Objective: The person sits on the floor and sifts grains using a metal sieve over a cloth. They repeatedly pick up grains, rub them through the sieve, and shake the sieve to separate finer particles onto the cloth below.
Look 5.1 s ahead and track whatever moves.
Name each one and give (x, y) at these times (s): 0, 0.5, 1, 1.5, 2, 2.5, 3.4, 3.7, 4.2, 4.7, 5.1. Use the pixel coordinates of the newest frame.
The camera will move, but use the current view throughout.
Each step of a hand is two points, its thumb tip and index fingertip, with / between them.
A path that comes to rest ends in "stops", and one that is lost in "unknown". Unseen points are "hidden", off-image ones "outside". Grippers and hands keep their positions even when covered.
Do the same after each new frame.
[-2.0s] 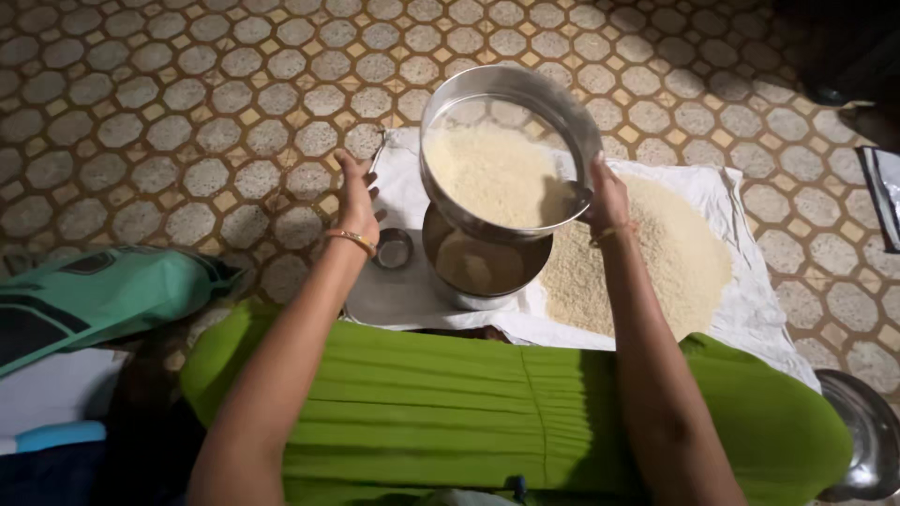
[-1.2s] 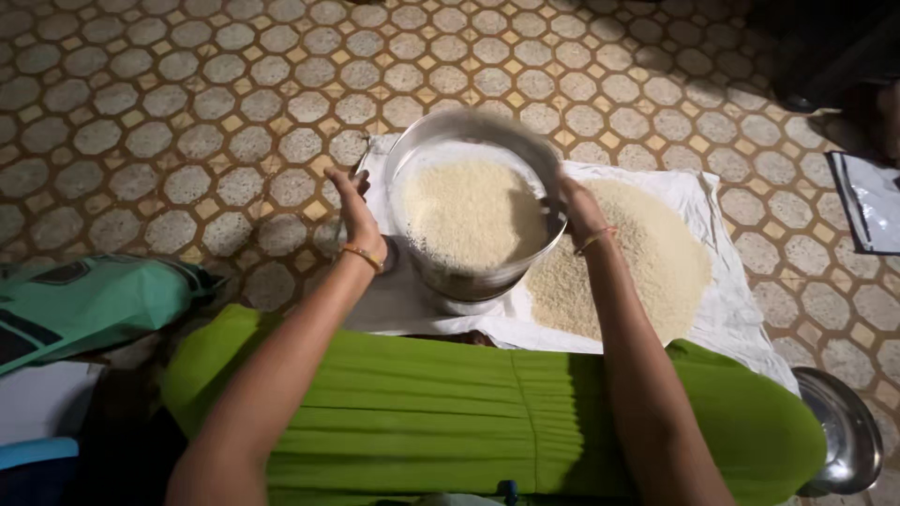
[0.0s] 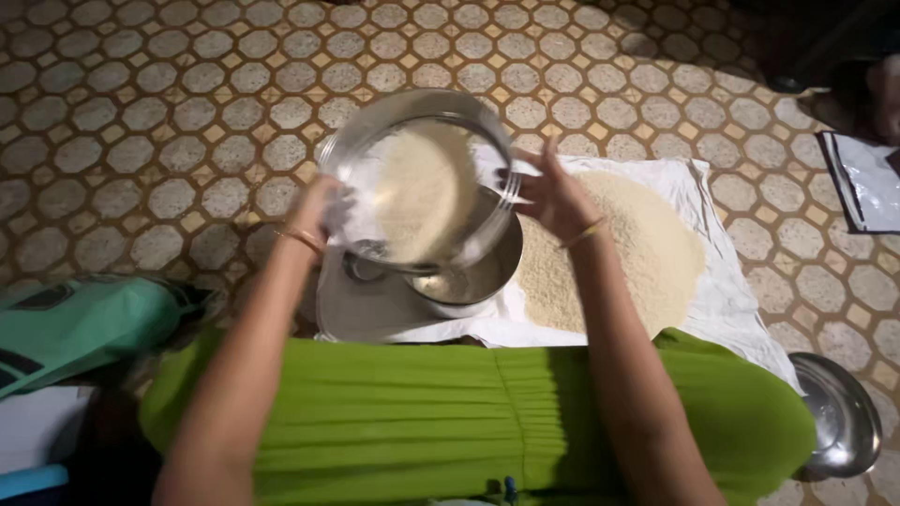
round metal sieve with grains: (419, 183) (447, 181) (487, 192) (459, 183) (431, 178) (436, 177) (474, 216) (476, 222) (478, 224) (467, 226) (465, 226)
left hand: (338, 179)/(344, 183) (361, 169)/(371, 186) (400, 172)/(403, 168) (368, 167)/(369, 160) (334, 137)/(380, 157) (345, 159)/(361, 172) (402, 213)/(388, 196) (405, 215)/(390, 211) (432, 186)/(434, 189) (465, 193)/(464, 192) (466, 191)/(462, 195)
right hand: (554, 145)/(511, 157) (574, 146)/(528, 154) (595, 147)/(547, 162) (563, 144)/(527, 154) (509, 175)/(511, 167) (551, 139)/(509, 154) (541, 182)/(538, 198) (542, 183)/(543, 196) (538, 179)/(541, 178) (528, 181)/(539, 176) (525, 181)/(538, 179)

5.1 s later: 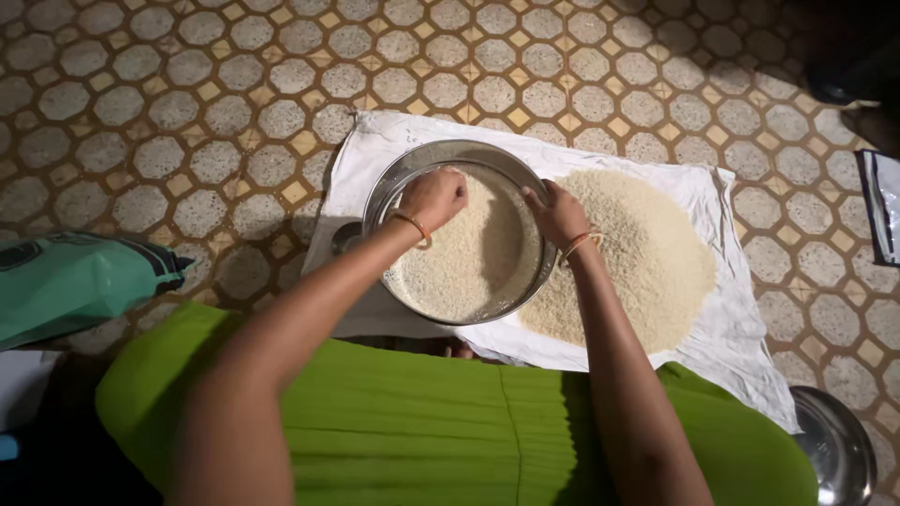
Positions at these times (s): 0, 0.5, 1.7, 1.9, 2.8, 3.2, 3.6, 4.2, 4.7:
left hand: (463, 196)/(458, 199) (463, 206)/(460, 196) (497, 290)/(510, 288) (469, 229)/(479, 221) (447, 214)/(443, 186) (438, 213)/(439, 215) (483, 287)/(490, 250) (424, 273)/(430, 220) (382, 183)/(380, 181)

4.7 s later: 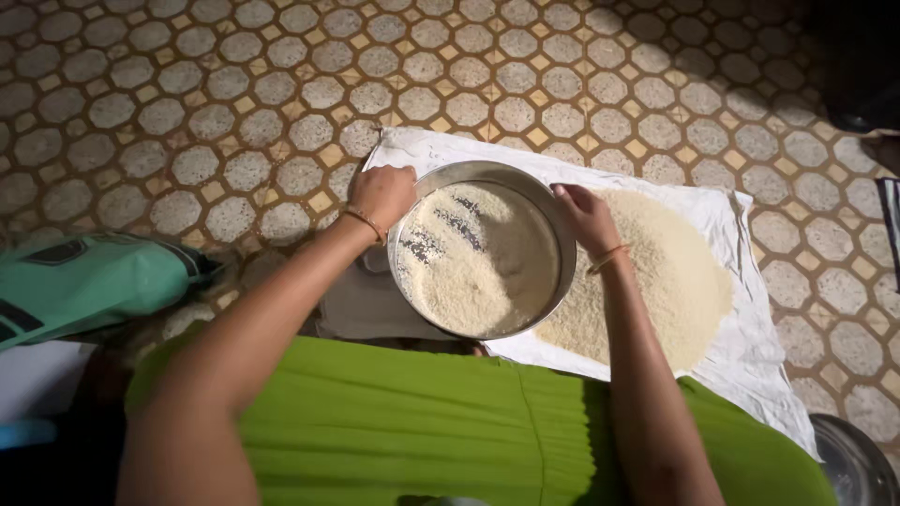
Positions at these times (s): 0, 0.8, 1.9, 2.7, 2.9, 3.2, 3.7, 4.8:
round metal sieve with grains: (482, 250) (489, 235) (475, 231) (470, 239) (472, 238) (477, 240) (478, 247) (486, 244)
left hand: (403, 186)/(401, 184) (454, 236)/(439, 185) (499, 234)/(480, 191) (518, 294)/(520, 257) (478, 289)/(483, 273) (442, 209)/(455, 209) (454, 196)/(448, 182) (413, 168)/(436, 182)
right hand: (558, 190)/(554, 185) (568, 211)/(570, 191) (552, 202)/(556, 195) (549, 209)/(555, 197) (550, 208)/(557, 198) (550, 209)/(559, 198) (556, 212)/(553, 208) (571, 206)/(561, 203)

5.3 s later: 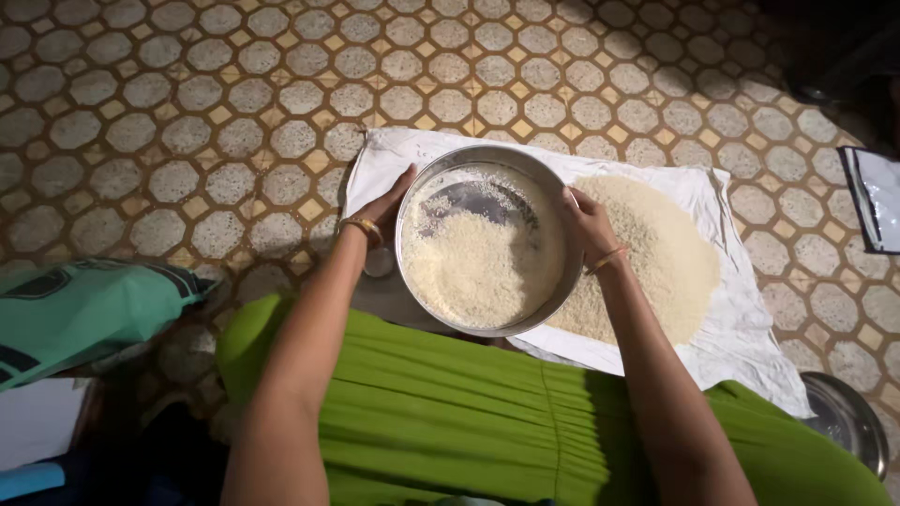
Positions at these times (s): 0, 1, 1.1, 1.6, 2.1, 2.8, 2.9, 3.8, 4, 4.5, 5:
left hand: (382, 167)/(435, 176) (440, 158)/(426, 137) (451, 175)/(445, 160) (495, 279)/(523, 265) (444, 220)/(451, 214) (451, 217)/(456, 215) (457, 228)/(461, 229) (462, 287)/(464, 287) (459, 290)/(465, 288) (475, 260)/(468, 255) (464, 249)/(464, 251)

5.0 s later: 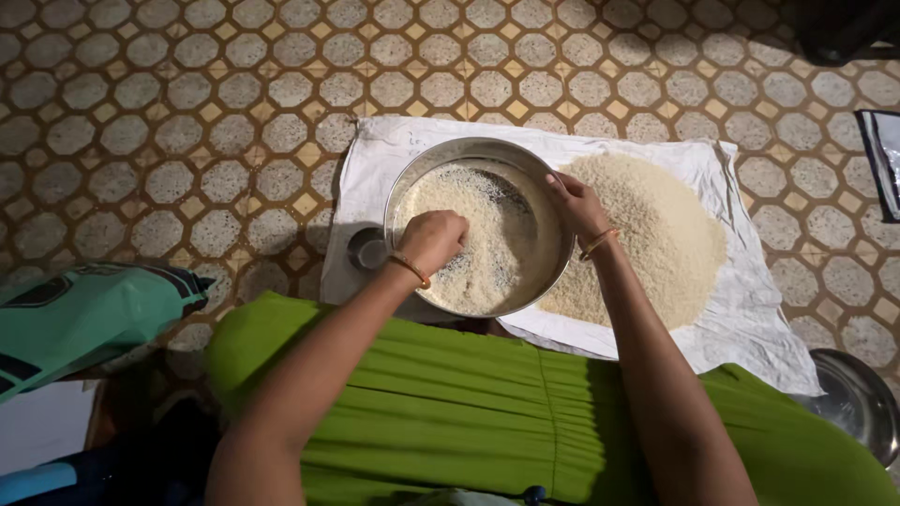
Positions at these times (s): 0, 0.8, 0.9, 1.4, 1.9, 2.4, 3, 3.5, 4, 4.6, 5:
left hand: (457, 241)/(457, 244) (461, 233)/(454, 233) (466, 230)/(460, 232) (465, 218)/(477, 221) (459, 217)/(460, 214) (338, 154)/(353, 146) (485, 300)/(509, 261) (438, 197)/(449, 193) (451, 288)/(433, 297) (433, 242)/(425, 250) (450, 227)/(437, 234)

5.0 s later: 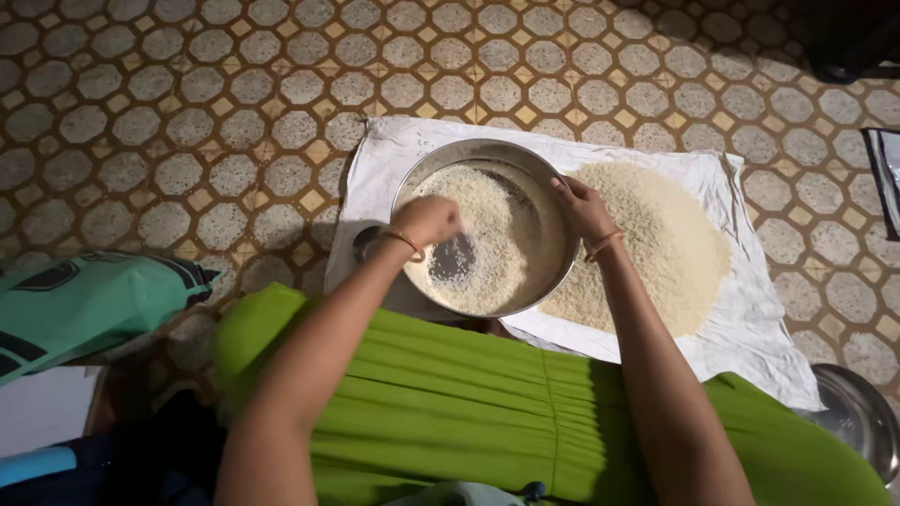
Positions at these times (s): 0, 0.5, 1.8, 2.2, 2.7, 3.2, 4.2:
left hand: (462, 227)/(449, 233) (516, 299)/(524, 269) (557, 226)/(542, 251) (523, 189)/(527, 205) (555, 159)/(562, 181) (439, 177)/(428, 189) (467, 275)/(469, 274)

